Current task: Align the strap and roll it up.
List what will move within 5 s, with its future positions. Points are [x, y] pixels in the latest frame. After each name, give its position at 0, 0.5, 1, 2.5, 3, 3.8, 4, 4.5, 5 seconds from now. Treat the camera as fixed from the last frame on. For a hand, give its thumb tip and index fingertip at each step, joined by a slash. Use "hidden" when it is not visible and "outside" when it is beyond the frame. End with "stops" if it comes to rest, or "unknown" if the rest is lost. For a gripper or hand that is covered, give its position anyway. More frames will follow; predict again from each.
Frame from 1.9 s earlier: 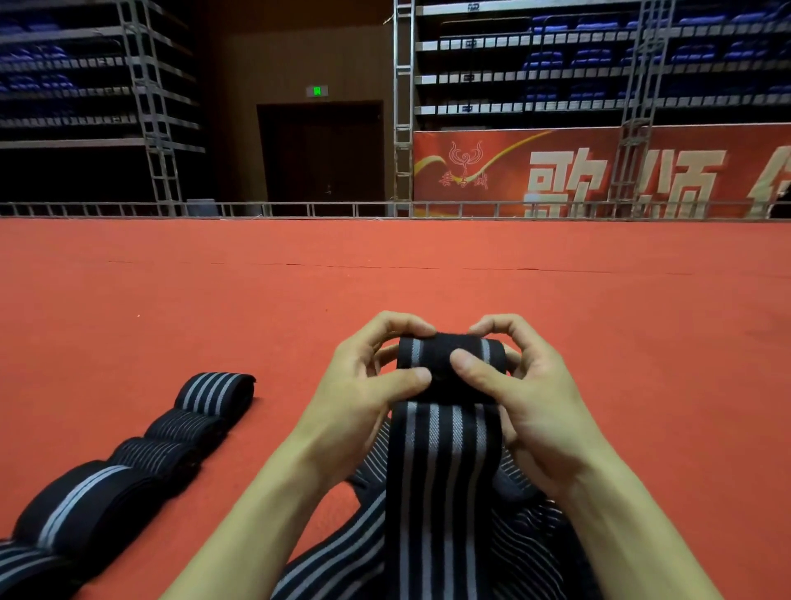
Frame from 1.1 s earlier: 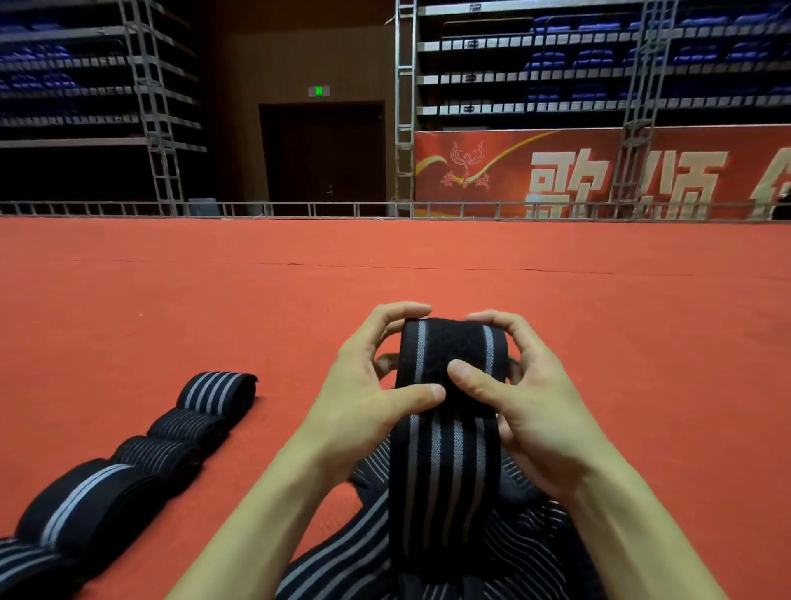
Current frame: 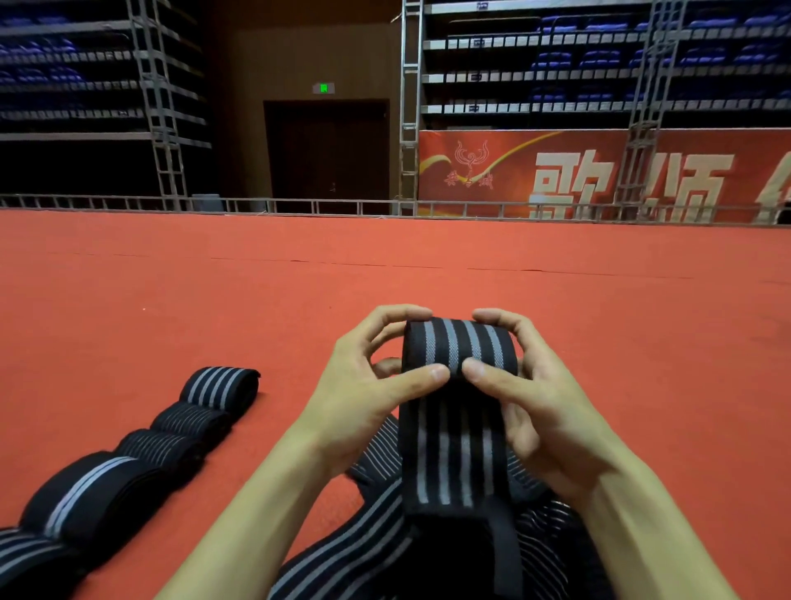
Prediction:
black strap with grey stripes: [459, 371] [460, 371] [448, 372] [439, 412] [375, 426] [286, 387] [290, 389] [300, 390] [301, 392]
left hand: [447, 373]/[437, 319] [452, 379]/[436, 317] [434, 341]/[445, 340] [429, 455]/[428, 383] [361, 468]/[369, 390] [265, 414]/[285, 361] [270, 417]/[287, 363] [298, 394]/[293, 360] [296, 393]/[285, 368]
right hand: [447, 373]/[462, 315] [459, 382]/[474, 311] [457, 381]/[474, 316] [443, 456]/[443, 375] [370, 475]/[382, 391] [270, 421]/[295, 369] [274, 422]/[297, 369] [284, 421]/[304, 371] [299, 393]/[315, 371]

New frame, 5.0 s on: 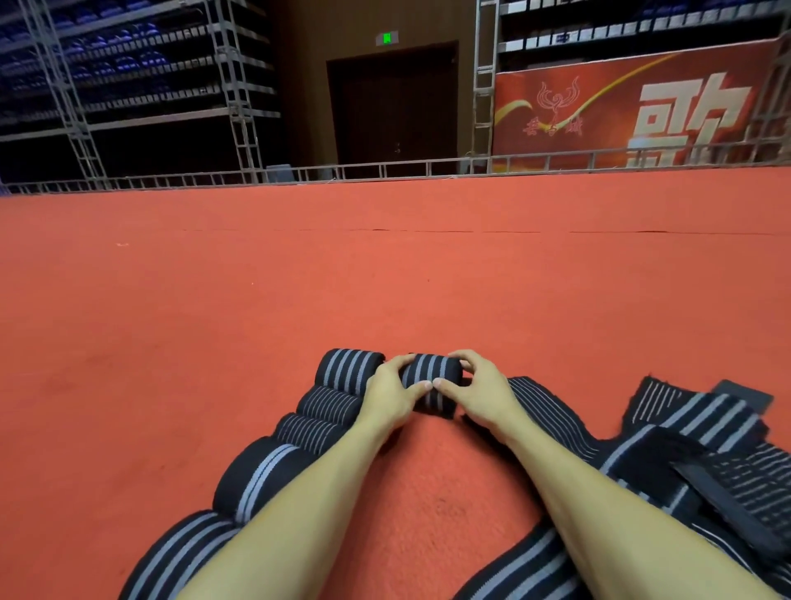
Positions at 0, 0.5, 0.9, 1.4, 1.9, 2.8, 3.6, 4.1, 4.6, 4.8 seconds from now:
black strap with grey stripes: [649, 460] [649, 460] [639, 526] [625, 539] [596, 547] [573, 525] [592, 487] [601, 492] [635, 491] [616, 488]
left hand: [429, 381]/[412, 352] [466, 435]/[457, 415] outside/[546, 554] [545, 596]/[543, 535] outside/[531, 567] outside/[470, 539] unknown
right hand: [433, 381]/[444, 357] [503, 433]/[504, 405] [635, 553]/[633, 509] [621, 552]/[620, 509] [586, 555]/[581, 495] [589, 503]/[603, 471] [678, 439]/[696, 439] [701, 425]/[714, 415] [716, 431]/[731, 413] [703, 418]/[725, 413]

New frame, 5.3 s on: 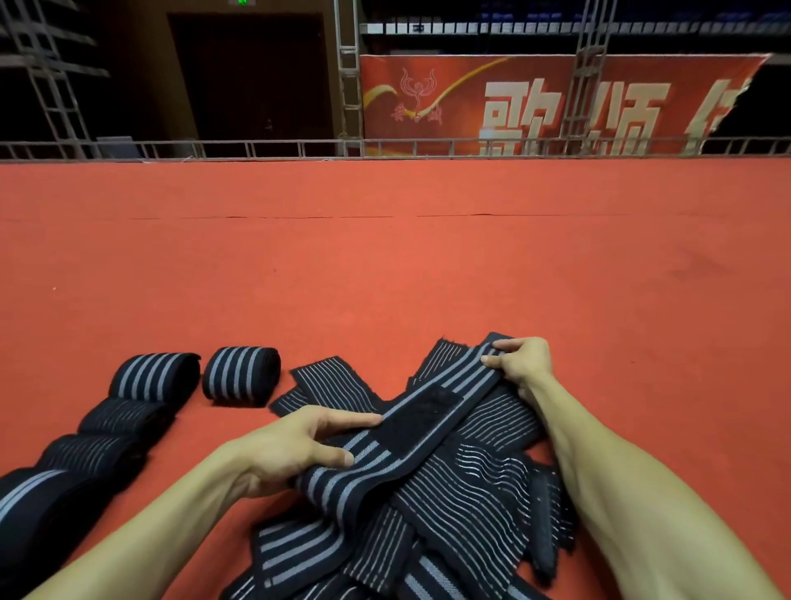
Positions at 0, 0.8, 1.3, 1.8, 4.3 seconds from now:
black strap with grey stripes: [395, 435] [402, 433] [407, 435] [404, 433] [279, 521]
left hand: [352, 466]/[386, 424] [372, 463]/[391, 410] [373, 462]/[395, 411] [370, 462]/[392, 410] [252, 313]/[234, 230]
right hand: [477, 363]/[489, 350] [481, 351]/[490, 335] [477, 347]/[497, 337] [484, 349]/[484, 331] [282, 339]/[258, 248]

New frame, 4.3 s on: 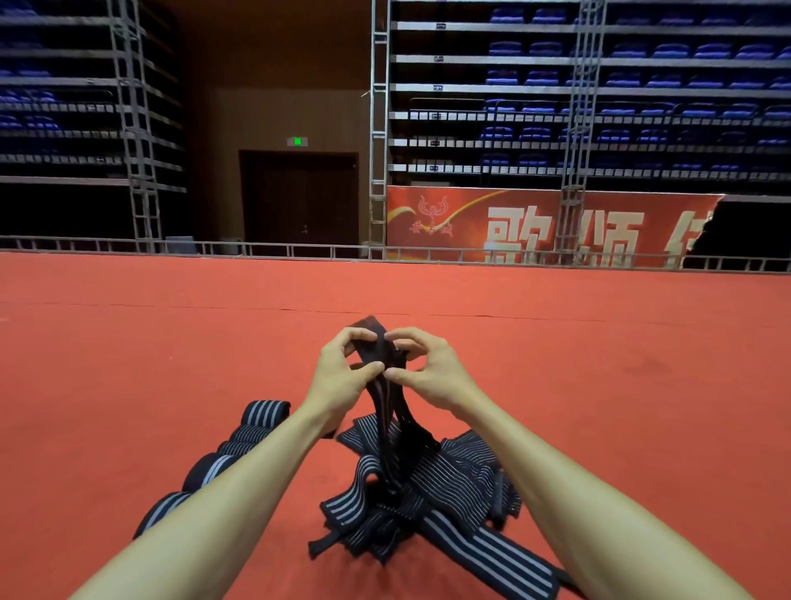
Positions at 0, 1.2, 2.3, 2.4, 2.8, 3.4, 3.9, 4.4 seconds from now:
black strap with grey stripes: [386, 433] [394, 441] [416, 388] [420, 383] [443, 359] [463, 408] [492, 489] [590, 550]
black strap with grey stripes: [470, 544] [470, 544] [470, 544] [470, 544] [470, 544] [470, 544] [470, 544] [487, 553]
bunch of black pinstriped straps: [439, 470] [449, 465] [476, 489] stops
left hand: [380, 363]/[377, 336] [383, 367]/[383, 341] [420, 352]/[424, 324] [422, 366]/[428, 316] [425, 430]/[429, 352] [435, 511]/[446, 434] outside/[463, 536] [486, 516]/[498, 501]
right hand: [390, 371]/[385, 342] [419, 373]/[425, 361] [424, 277]/[424, 261] [425, 264]/[426, 240] [430, 229]/[436, 184] [463, 273]/[469, 232] [493, 375]/[491, 344] [595, 427]/[585, 395]

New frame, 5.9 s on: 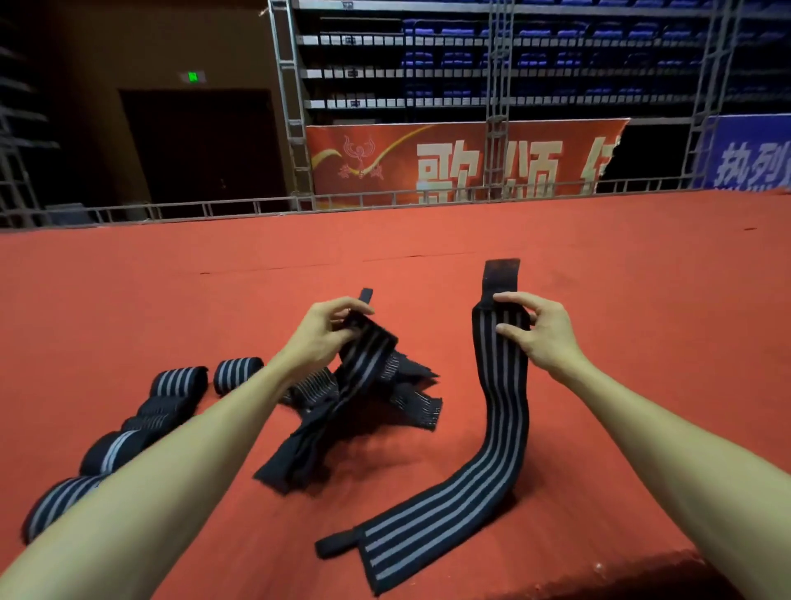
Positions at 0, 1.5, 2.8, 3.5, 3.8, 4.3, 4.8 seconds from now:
black strap with grey stripes: [502, 439] [422, 421] [429, 430] [424, 429] [425, 429] [420, 435] [416, 438]
black strap with grey stripes: [352, 371] [343, 434] [300, 427] [320, 424] [320, 429] [261, 413] [283, 417]
bunch of black pinstriped straps: [389, 390] [316, 386] stops
left hand: [355, 334]/[372, 318] [337, 420]/[317, 400] [299, 414]/[315, 402] [331, 430]/[340, 401] [348, 408]/[339, 393] [269, 404]/[268, 386] [283, 409]/[321, 376]
right hand: [496, 331]/[491, 300] [412, 328]/[407, 299] [435, 347]/[430, 317] [426, 357]/[420, 330] [422, 361]/[415, 334] [402, 360]/[395, 332] [399, 365]/[391, 339]

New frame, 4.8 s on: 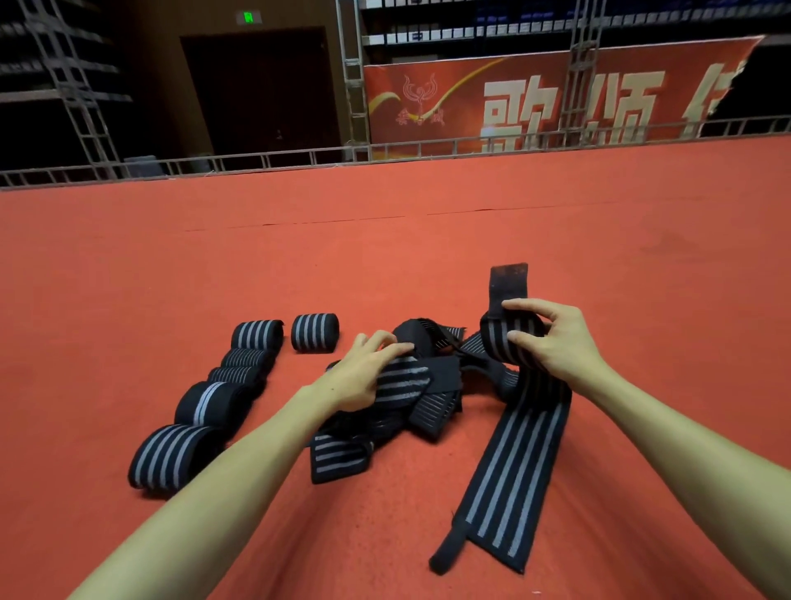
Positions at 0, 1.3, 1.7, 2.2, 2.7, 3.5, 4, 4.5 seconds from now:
black strap with grey stripes: [529, 423] [529, 431] [524, 434] [524, 432] [524, 435] [524, 429] [485, 324] [477, 302]
black strap with grey stripes: [383, 390] [352, 393] [335, 396] [336, 397] [338, 397] [338, 381] [343, 330] [359, 329]
left hand: [369, 374]/[409, 341] [437, 397]/[437, 384] [399, 394]/[410, 390] [417, 373]/[405, 392] [409, 389]/[397, 392] [347, 304]/[368, 282] [316, 159]/[287, 99] [356, 174]/[363, 147]
right hand: [508, 337]/[500, 305] [508, 350]/[502, 318] [496, 355]/[491, 322] [498, 358]/[492, 326] [497, 359]/[489, 329] [445, 315]/[446, 290] [440, 161]/[443, 117] [444, 135]/[445, 83]

